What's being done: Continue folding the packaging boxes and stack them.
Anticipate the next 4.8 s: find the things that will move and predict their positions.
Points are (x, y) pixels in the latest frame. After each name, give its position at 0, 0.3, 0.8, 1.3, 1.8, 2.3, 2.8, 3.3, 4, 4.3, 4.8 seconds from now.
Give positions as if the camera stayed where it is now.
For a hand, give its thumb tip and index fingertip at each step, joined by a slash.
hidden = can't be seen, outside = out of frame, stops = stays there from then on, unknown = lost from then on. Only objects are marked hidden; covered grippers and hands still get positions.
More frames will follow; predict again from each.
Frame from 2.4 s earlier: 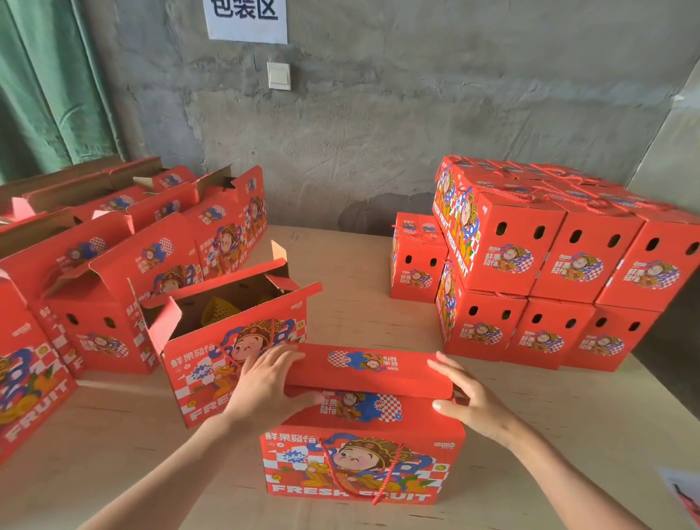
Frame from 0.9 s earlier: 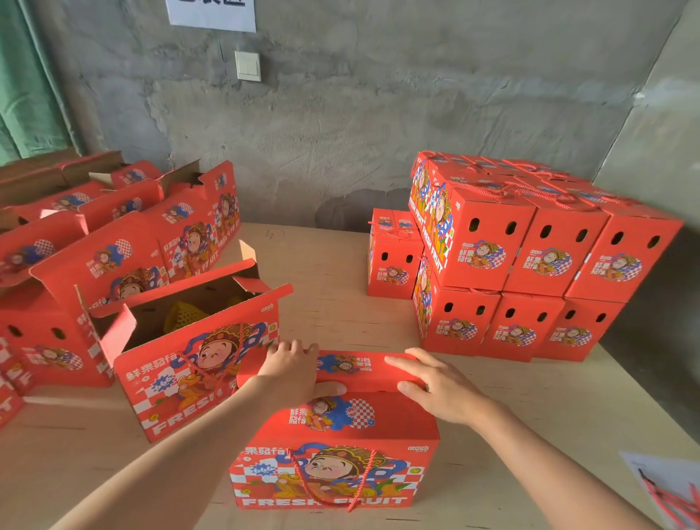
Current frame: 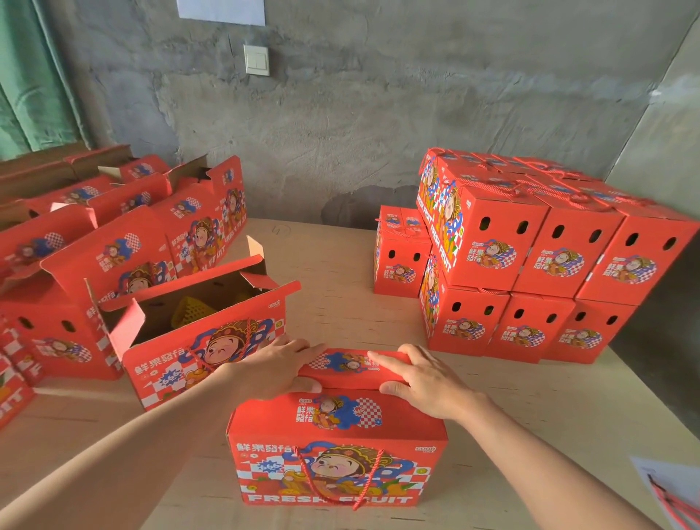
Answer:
red fruit gift box with rope handles: (336, 429) (335, 429) (336, 427) (352, 420) (390, 423) (395, 424) (420, 435) (421, 428) (424, 379) (418, 381) (412, 356)
left hand: (323, 383)/(327, 339) (319, 386)/(325, 343) (311, 371)/(319, 335) (346, 394)/(353, 361) (372, 361)/(383, 338) (335, 398)/(346, 448) (382, 296)/(386, 321) (360, 363)/(360, 358) (388, 357)/(376, 318) (380, 392)/(378, 364) (374, 371)/(376, 359)
right hand: (379, 384)/(369, 350) (379, 385)/(369, 351) (381, 373)/(363, 349) (397, 381)/(391, 351) (414, 411)/(428, 380) (423, 363)/(412, 372) (416, 303)/(399, 308) (398, 275)/(401, 282) (417, 241)/(419, 248) (410, 303)/(425, 321) (405, 377)/(395, 335)

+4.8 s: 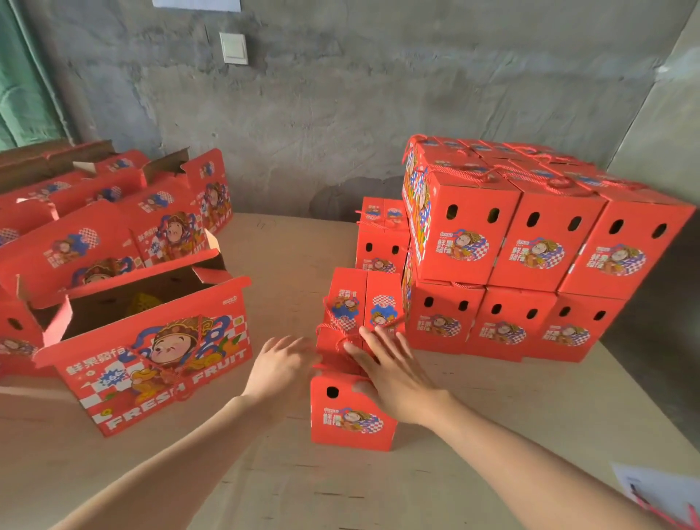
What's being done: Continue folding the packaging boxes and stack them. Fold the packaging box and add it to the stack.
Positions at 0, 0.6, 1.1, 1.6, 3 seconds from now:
red fruit gift box with rope handles: (360, 355) (381, 297) (382, 278) (378, 282) (378, 282)
red fruit gift box with rope handles: (153, 344) (153, 344) (153, 344) (153, 344) (243, 375)
left hand: (320, 371)/(324, 358) (334, 335)/(349, 294) (347, 320)/(358, 279) (251, 321)/(263, 299) (172, 346)/(197, 310)
right hand: (355, 378)/(347, 333) (377, 313)/(367, 280) (373, 311)/(369, 271) (307, 304)/(305, 269) (250, 302)/(256, 305)

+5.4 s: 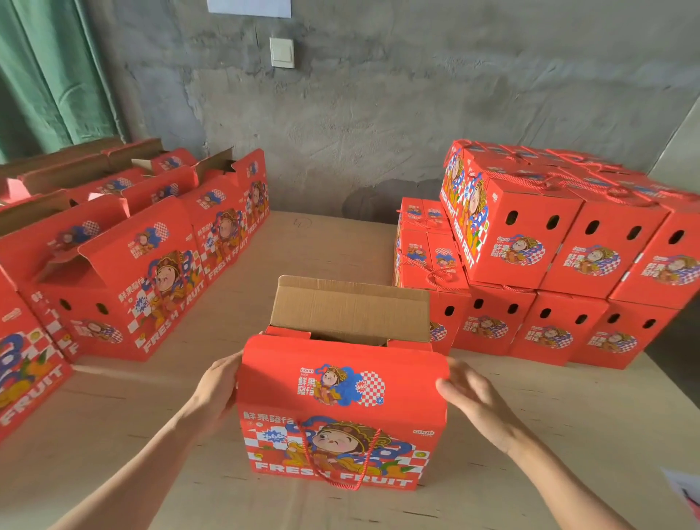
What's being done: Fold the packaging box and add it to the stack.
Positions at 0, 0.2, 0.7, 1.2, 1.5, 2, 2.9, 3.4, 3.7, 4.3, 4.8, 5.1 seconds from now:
left hand: (247, 353)/(268, 360) (242, 337)/(272, 338) (265, 343)/(269, 340) (269, 349)/(274, 354) (270, 350)/(259, 338) (266, 352)/(257, 334) (314, 361)/(296, 333) (315, 359)/(318, 320) (344, 365)/(321, 328) (344, 362)/(333, 322) (326, 360)/(341, 329) (330, 347)/(343, 326)
right hand: (429, 385)/(421, 369) (433, 369)/(422, 349) (438, 368)/(424, 371) (427, 371)/(421, 372) (424, 373)/(430, 348) (421, 361)/(428, 339) (410, 366)/(402, 341) (410, 366)/(402, 340) (409, 366)/(400, 341) (410, 367)/(400, 343) (410, 368)/(399, 346) (405, 375)/(397, 342)

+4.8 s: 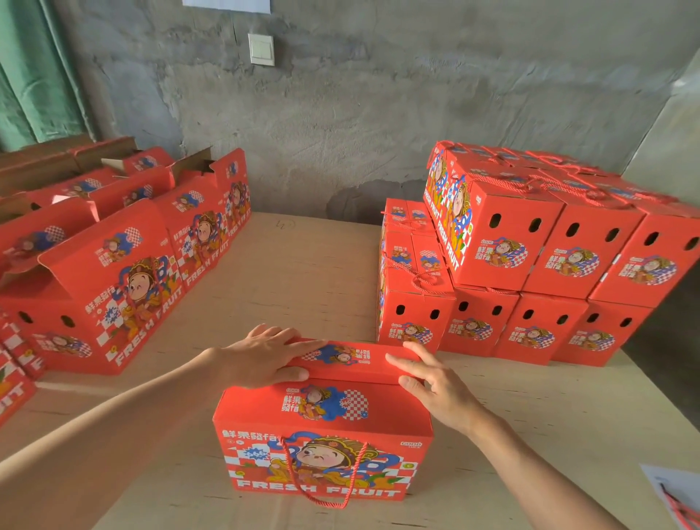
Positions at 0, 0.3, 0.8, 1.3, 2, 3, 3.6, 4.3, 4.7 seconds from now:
red fruit gift box with rope handles: (323, 420) (326, 418) (329, 422) (333, 421) (363, 433) (372, 438) (361, 395) (328, 402) (347, 292)
left hand: (310, 371)/(325, 337) (314, 358)/(328, 334) (311, 357)/(318, 326) (331, 408)/(320, 364) (296, 401)/(307, 452) (323, 412)/(314, 374) (320, 366)/(314, 337) (343, 435)/(343, 372) (352, 357)/(358, 275)
right hand: (397, 377)/(385, 354) (391, 384)/(383, 350) (380, 376)/(359, 361) (391, 385)/(385, 356) (407, 403)/(380, 425) (348, 297)/(346, 307) (338, 268)/(340, 282) (336, 273)/(328, 280) (353, 172)/(346, 183)

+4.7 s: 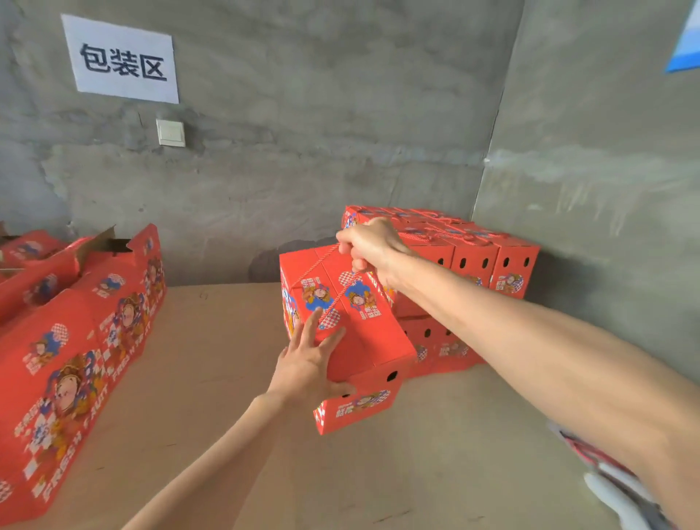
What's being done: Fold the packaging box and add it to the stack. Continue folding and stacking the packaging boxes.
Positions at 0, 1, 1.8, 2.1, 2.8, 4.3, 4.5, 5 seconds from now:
red fruit gift box with rope handles: (345, 333) (358, 283) (338, 252) (337, 253) (330, 239) stops
left hand: (355, 388)/(342, 320) (352, 302)/(335, 270) (342, 307)/(339, 284) (344, 308)/(341, 300) (344, 308)/(338, 294) (350, 336)/(355, 321) (323, 352)/(328, 336) outside
right hand: (343, 243)/(344, 252) (384, 299)/(354, 268) (357, 252)/(333, 230) (346, 290)/(341, 268) (339, 283)/(338, 275) (361, 326)/(356, 313) (358, 323)/(352, 311) outside

